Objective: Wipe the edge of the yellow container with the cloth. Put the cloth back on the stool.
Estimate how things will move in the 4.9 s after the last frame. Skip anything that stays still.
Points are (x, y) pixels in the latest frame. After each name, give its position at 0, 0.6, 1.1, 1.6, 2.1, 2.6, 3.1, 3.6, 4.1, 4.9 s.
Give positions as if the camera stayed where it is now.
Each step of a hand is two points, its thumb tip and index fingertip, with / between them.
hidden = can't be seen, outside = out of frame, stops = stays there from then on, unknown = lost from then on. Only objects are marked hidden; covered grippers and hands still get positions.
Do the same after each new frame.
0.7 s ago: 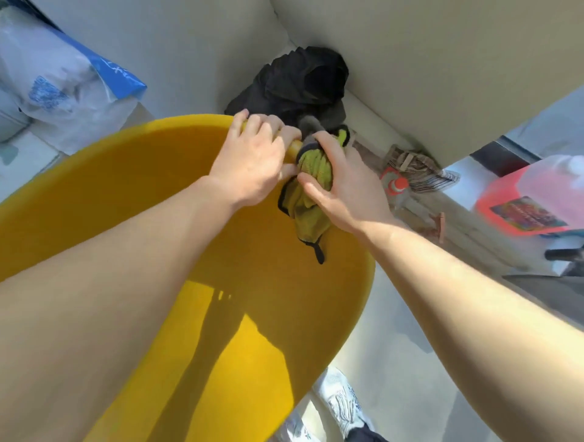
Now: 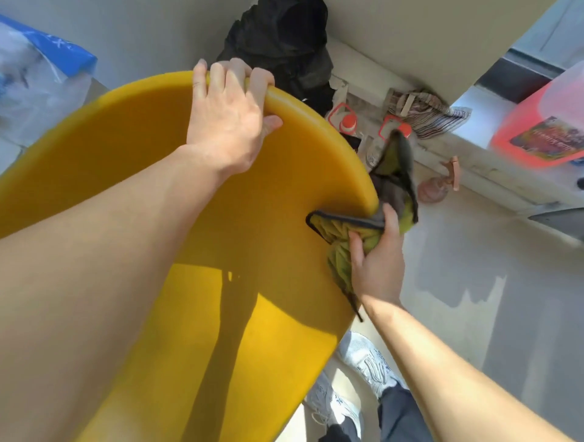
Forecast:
green and gray cloth with black trim: (365, 232) (346, 268) (251, 418) outside hidden hidden hidden hidden hidden outside
left hand: (276, 111)/(263, 78) (274, 200)/(268, 157) outside outside unknown
right hand: (353, 231)/(381, 207) (353, 265)/(388, 251) (251, 438)/(260, 440) outside unknown

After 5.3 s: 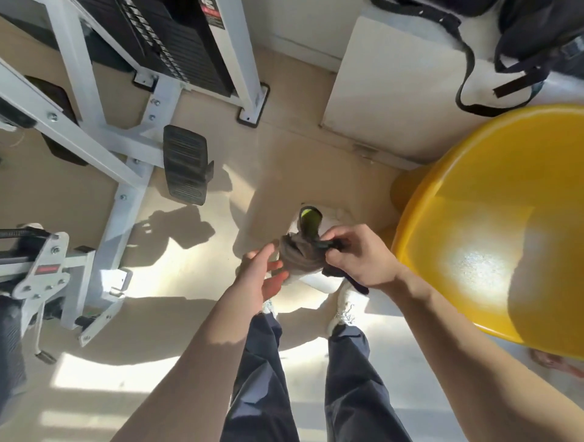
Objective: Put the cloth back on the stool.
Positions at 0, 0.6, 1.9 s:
green and gray cloth with black trim: (306, 248) (319, 244) (315, 264)
left hand: (277, 242)/(275, 251) (307, 220)/(315, 220) (289, 261)/(282, 243)
right hand: (329, 252)/(320, 254) (338, 249)/(328, 255) (344, 269)/(352, 257)

